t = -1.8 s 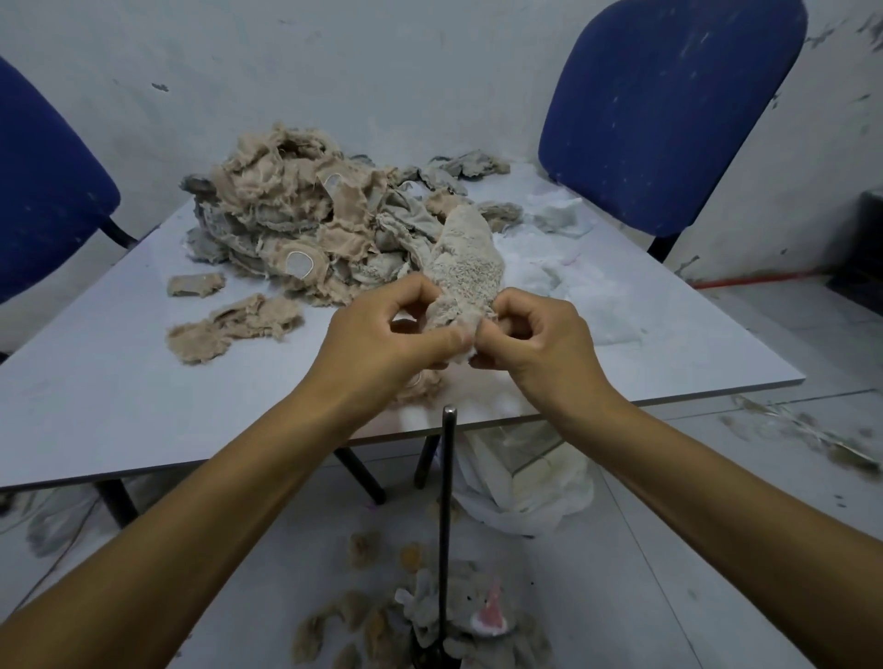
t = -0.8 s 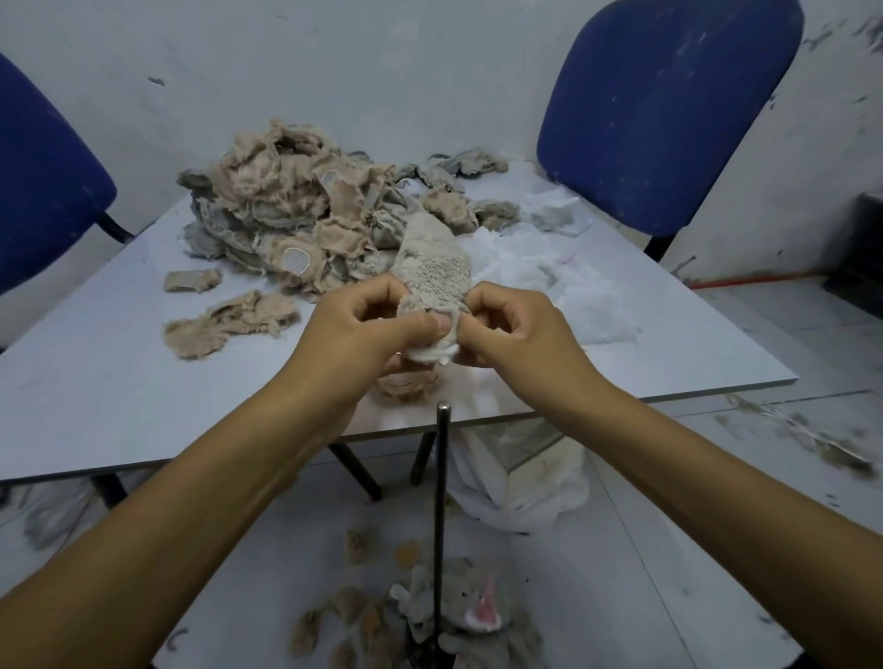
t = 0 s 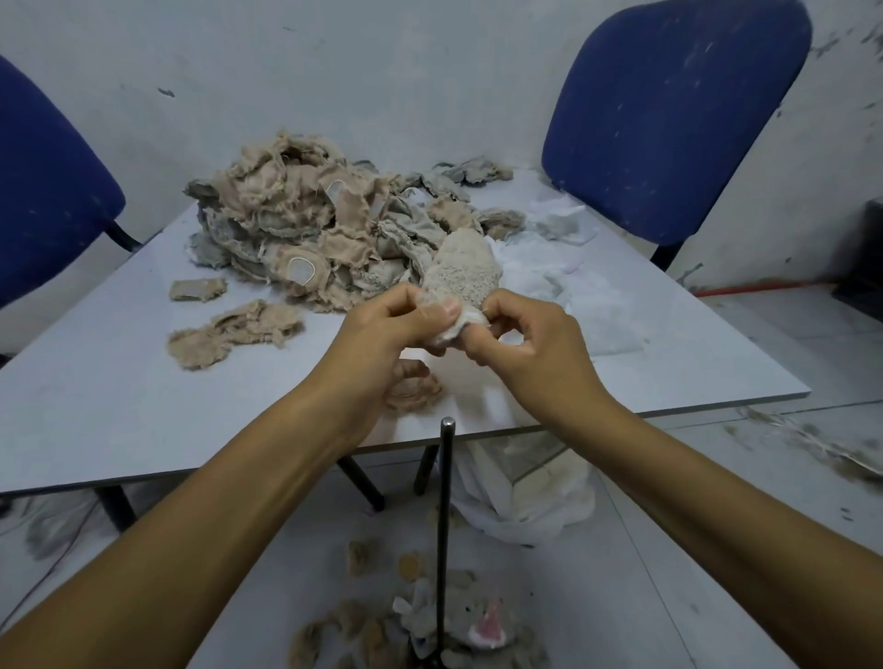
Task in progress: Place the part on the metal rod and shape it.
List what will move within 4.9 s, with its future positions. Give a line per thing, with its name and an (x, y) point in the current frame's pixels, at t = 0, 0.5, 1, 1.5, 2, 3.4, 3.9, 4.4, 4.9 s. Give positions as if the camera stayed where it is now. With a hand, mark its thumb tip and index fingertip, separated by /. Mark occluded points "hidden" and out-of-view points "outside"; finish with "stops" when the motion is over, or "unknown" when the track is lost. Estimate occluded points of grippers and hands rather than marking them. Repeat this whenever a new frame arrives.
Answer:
grey plush toy skin with pink hat: (459, 280) (442, 292) (449, 276) (450, 287) (456, 271) (487, 302) (471, 311) (454, 284) (467, 293)
left hand: (462, 308)/(449, 326) (431, 326)/(429, 331) (467, 315)/(464, 332) (444, 321)/(433, 332) (451, 324)/(438, 322) (449, 318)/(455, 290) (450, 332)/(472, 319) (427, 303)/(445, 284) (435, 324)/(468, 299)
right hand: (464, 324)/(480, 343) (447, 325)/(445, 352) (472, 320)/(485, 337) (439, 334)/(464, 357) (462, 310)/(482, 333) (520, 285)/(533, 270) (502, 304)/(489, 304) (502, 293)/(500, 295) (484, 298)/(477, 285)

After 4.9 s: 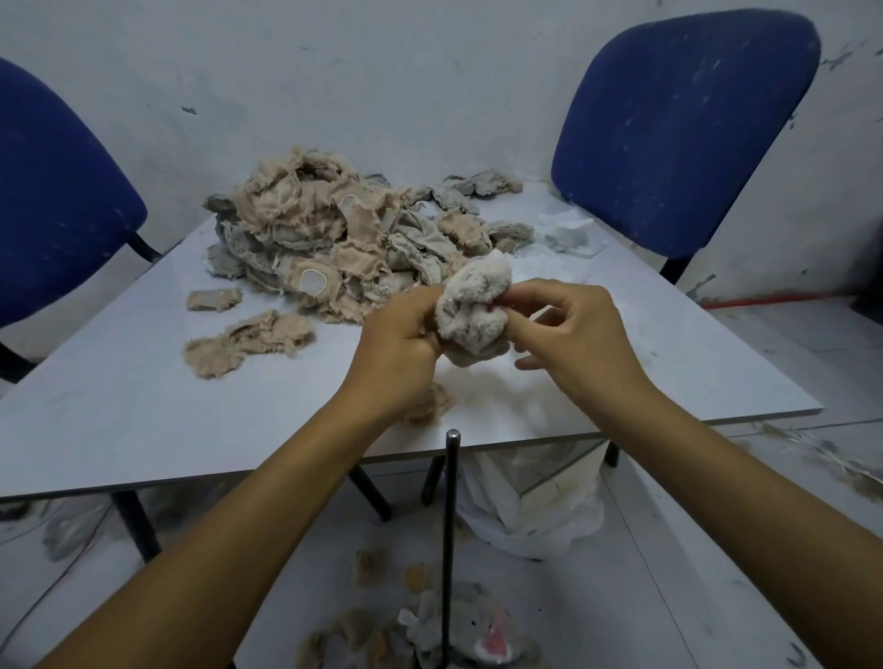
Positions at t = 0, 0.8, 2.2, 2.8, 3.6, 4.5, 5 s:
grey plush toy skin with pink hat: (473, 306) (486, 296) (474, 296) (480, 323) (472, 330) (458, 360) (418, 426)
left hand: (442, 336)/(475, 312) (467, 321)/(439, 292) (455, 304)/(453, 290) (473, 345)/(462, 309) (457, 352)/(454, 320) (414, 393)/(407, 408) (434, 430)/(440, 361)
right hand: (490, 311)/(483, 299) (577, 244)/(570, 258) (494, 311)/(534, 281) (509, 341)/(536, 280) (499, 340)/(496, 337) (465, 400)/(474, 401) (441, 474)/(445, 469)

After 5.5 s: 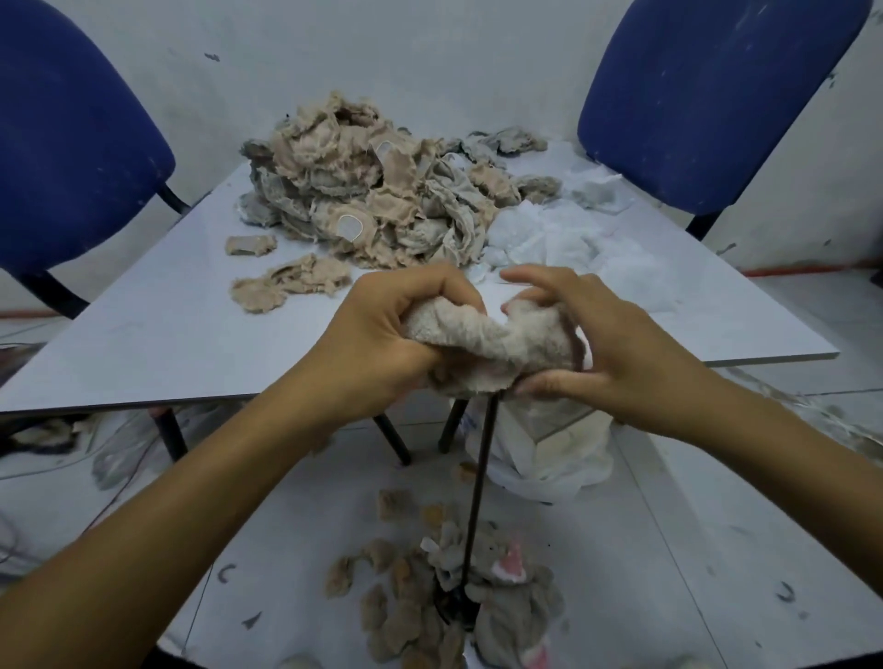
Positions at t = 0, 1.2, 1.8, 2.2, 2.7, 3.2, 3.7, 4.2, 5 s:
grey plush toy skin with pink hat: (490, 345) (522, 370) (500, 384) (491, 397) (489, 374) (485, 396) (479, 382) (484, 376) (483, 389)
left hand: (472, 364)/(479, 340) (496, 349)/(495, 354) (491, 408)/(501, 385) (506, 405)/(502, 342) (488, 379)/(494, 350) (501, 392)/(504, 356) (481, 377)/(492, 343) (477, 398)/(477, 359) (483, 381)/(470, 372)
right hand: (512, 392)/(497, 286) (506, 370)/(502, 359) (498, 365)/(529, 288) (500, 398)/(509, 368) (504, 381)/(520, 320) (491, 422)/(491, 382) (485, 450)/(475, 393) (503, 374)/(504, 352) (497, 396)/(502, 380)

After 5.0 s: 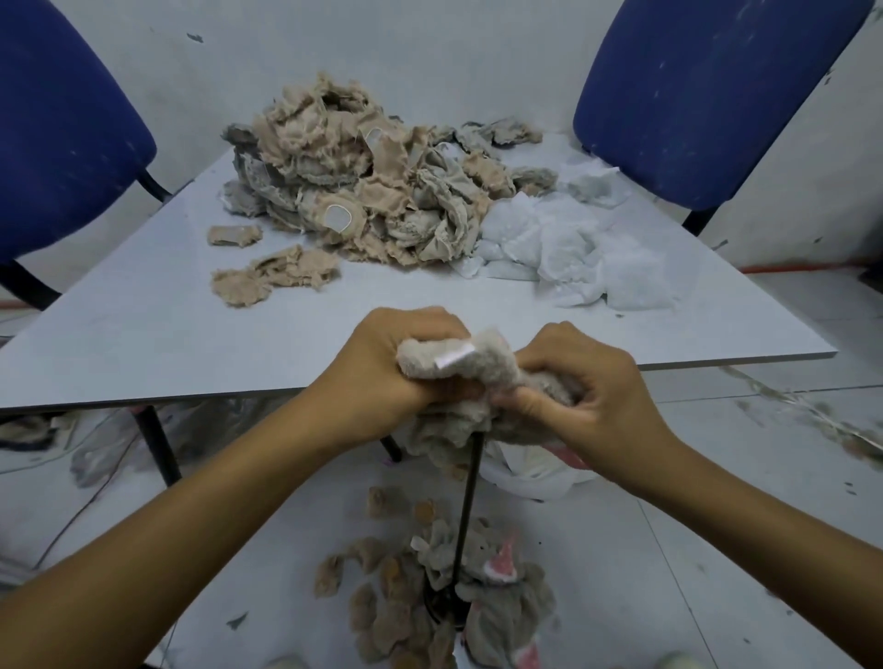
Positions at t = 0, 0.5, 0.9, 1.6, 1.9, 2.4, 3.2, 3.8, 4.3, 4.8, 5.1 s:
grey plush toy skin with pink hat: (476, 389) (475, 385) (459, 313) (477, 326) (510, 316) (511, 320) (469, 330) (470, 317) (465, 320) (464, 316) (471, 318)
small white filler pouch: (567, 251) (567, 251) hidden hidden hidden (591, 216) (509, 305) (500, 309) (489, 306) (489, 300) (502, 304)
left hand: (476, 381)/(462, 371) (456, 354)/(449, 337) (418, 271)/(418, 219) (466, 292)/(473, 289) (493, 284)/(492, 282) (500, 293)/(503, 286) (480, 284)/(473, 257) (470, 274)/(461, 264) stops
right hand: (491, 397)/(496, 380) (503, 396)/(499, 341) (513, 268)/(519, 222) (555, 262)/(552, 256) (575, 204)/(571, 205) (573, 174)/(568, 189) (485, 310)/(490, 282) (498, 327)/(480, 300) (500, 302)/(483, 285) (490, 316)/(475, 285) (507, 318)/(495, 281)

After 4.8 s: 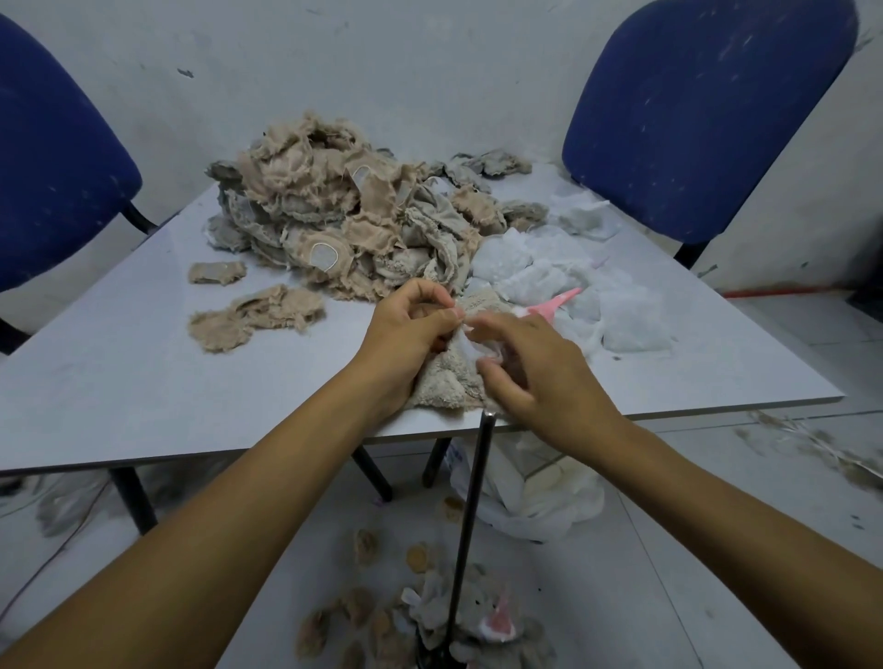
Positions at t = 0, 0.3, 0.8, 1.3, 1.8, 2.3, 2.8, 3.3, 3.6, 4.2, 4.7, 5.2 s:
grey plush toy skin with pink hat: (455, 363) (463, 366) (466, 370) (460, 362) (456, 361) (467, 367) (478, 368) (479, 373) (477, 364) (459, 375) (460, 370) (473, 369)
small white filler pouch: (481, 348) (495, 352) (491, 355) (476, 350) (462, 344) (470, 361) (466, 343) (463, 349) (461, 353) (456, 361) (444, 326) (442, 327)
left hand: (463, 316)/(453, 307) (468, 317)/(458, 308) (464, 319)/(455, 310) (462, 320)/(456, 311) (454, 306)/(448, 298) (466, 341)/(476, 304) (492, 338)/(488, 332) (470, 342)/(476, 324) (480, 346)/(490, 323) (456, 331)/(468, 311) (453, 335)/(465, 304) (469, 350)/(466, 346)
right hand: (482, 363)/(467, 330) (500, 366)/(487, 328) (500, 359)/(478, 336) (471, 351)/(467, 323) (488, 370)/(457, 315) (471, 349)/(473, 317) (496, 337)/(493, 318) (496, 337)/(480, 328) (486, 338)/(482, 318) (472, 347)/(457, 321) (482, 361)/(464, 314) (485, 345)/(485, 305)

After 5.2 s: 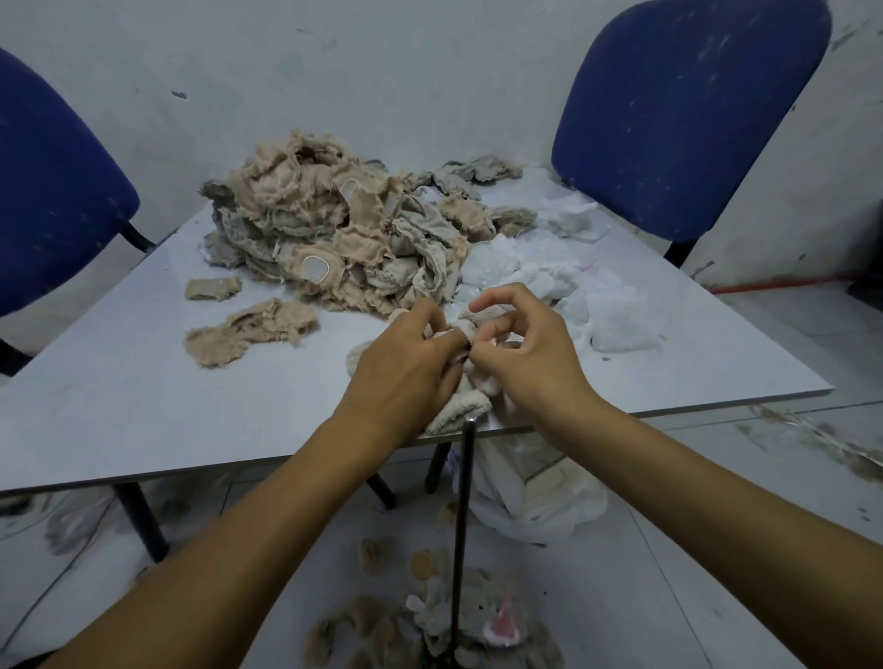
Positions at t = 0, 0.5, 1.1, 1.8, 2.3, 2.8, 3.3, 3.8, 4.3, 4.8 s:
grey plush toy skin with pink hat: (462, 375) (450, 374) (451, 386) (443, 367) (443, 363) (452, 370) (462, 369) (453, 364) (446, 353) (440, 358)
small white filler pouch: (430, 335) (428, 335) (434, 352) (419, 333) (437, 366) (444, 362) (449, 361) (440, 344) (434, 332) hidden
left hand: (458, 357)/(456, 352) (443, 345)/(438, 322) (452, 363)/(434, 332) (439, 343)/(438, 305) (439, 356)/(451, 304) (442, 345)/(472, 293) (457, 358)/(479, 292) (455, 356)/(467, 295) (446, 339)/(458, 291) (438, 328)/(457, 287)
right hand: (473, 351)/(471, 312) (455, 360)/(449, 328) (461, 369)/(454, 344) (458, 366)/(437, 322) (462, 359)/(445, 313) (474, 360)/(454, 302) (479, 363)/(462, 302) (469, 353)/(466, 293) (468, 353)/(446, 303) (466, 344)/(443, 296)

